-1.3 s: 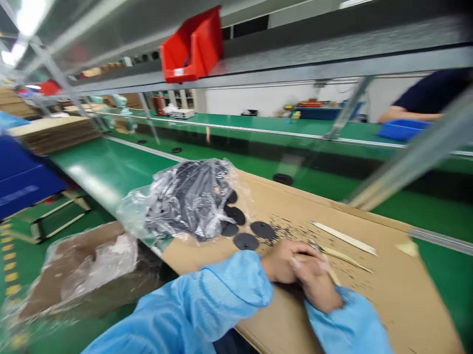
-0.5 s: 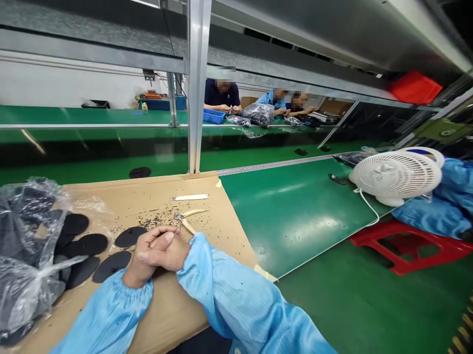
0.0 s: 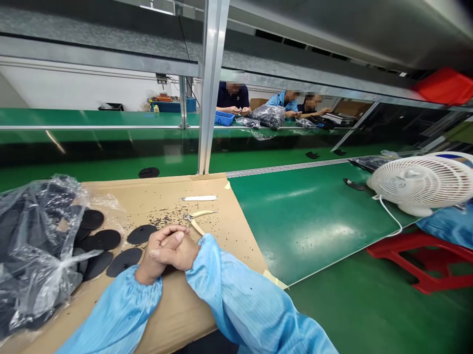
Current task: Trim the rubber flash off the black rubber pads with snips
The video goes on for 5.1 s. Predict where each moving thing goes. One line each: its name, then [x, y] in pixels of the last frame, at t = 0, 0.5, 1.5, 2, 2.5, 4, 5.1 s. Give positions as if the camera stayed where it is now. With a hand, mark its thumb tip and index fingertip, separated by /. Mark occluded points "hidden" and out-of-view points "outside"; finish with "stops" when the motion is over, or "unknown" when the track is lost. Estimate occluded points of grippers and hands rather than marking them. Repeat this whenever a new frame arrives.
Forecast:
right hand: [148, 255]/[155, 253] [144, 260]/[158, 255] [154, 246]/[162, 256] [153, 247]/[161, 257] [151, 252]/[162, 258] stops

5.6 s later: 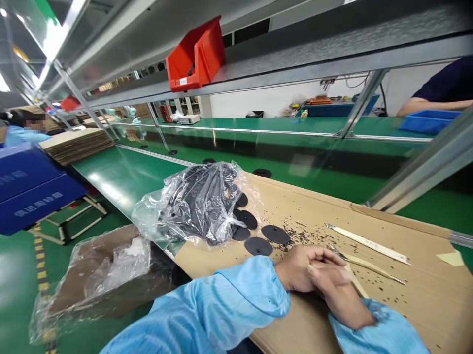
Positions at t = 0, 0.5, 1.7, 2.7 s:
round black rubber pad: [276, 234] [276, 234] [283, 235] [320, 242]
left hand: [355, 283]/[349, 270] [357, 287]/[351, 272] [286, 233]/[287, 228] [324, 245]/[312, 235]
right hand: [308, 264]/[301, 278] [307, 264]/[298, 276] [346, 249]/[357, 278] [322, 254]/[318, 241]

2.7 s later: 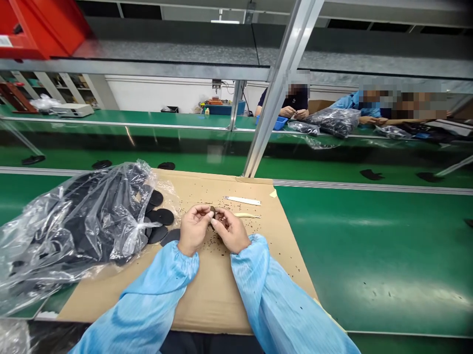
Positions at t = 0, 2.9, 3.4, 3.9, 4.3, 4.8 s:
right hand: [213, 220]/[212, 211] [212, 224]/[216, 227] [215, 217]/[216, 220] [216, 217]/[214, 223] [220, 216]/[217, 208] [222, 215]/[222, 216]

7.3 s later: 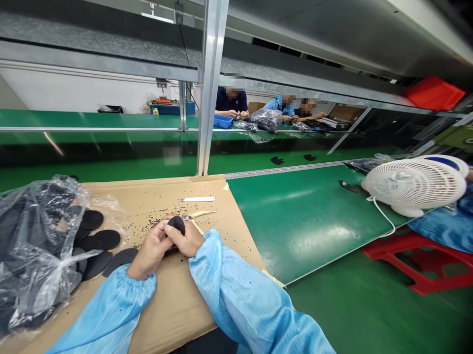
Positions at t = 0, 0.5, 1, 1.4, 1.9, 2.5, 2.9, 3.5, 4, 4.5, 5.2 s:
round black rubber pad: [176, 228] [175, 228] [174, 228] [175, 228] [174, 227] [175, 228] [175, 227] [175, 227] [174, 227] [170, 224] [158, 220]
left hand: [178, 233]/[179, 220] [173, 226]/[178, 220] [181, 235]/[178, 221] [181, 234]/[179, 221] [181, 234]/[179, 219] [181, 233]/[179, 219] [182, 233]/[179, 220] [182, 233]/[178, 220] [181, 230]/[178, 220] [176, 225]/[173, 220] [165, 217]/[163, 216]

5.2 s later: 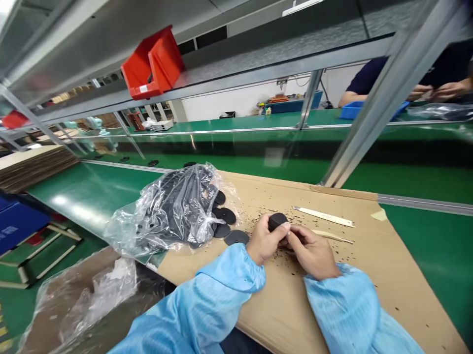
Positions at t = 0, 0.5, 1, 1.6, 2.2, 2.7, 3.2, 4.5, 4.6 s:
left hand: [290, 224]/[282, 221] [293, 228]/[283, 220] [294, 229]/[283, 224] [274, 213]/[284, 216] [277, 214]/[280, 225] [291, 225]/[282, 221] [290, 225]/[281, 220] [294, 230]/[281, 225] [292, 229]/[281, 227]
right hand: [286, 231]/[280, 231] [285, 232]/[284, 230] [280, 237]/[280, 241] [279, 235]/[278, 237] [281, 229]/[285, 227] [286, 231]/[285, 224] [287, 231]/[284, 227] [288, 232]/[277, 225] [291, 231]/[278, 227]

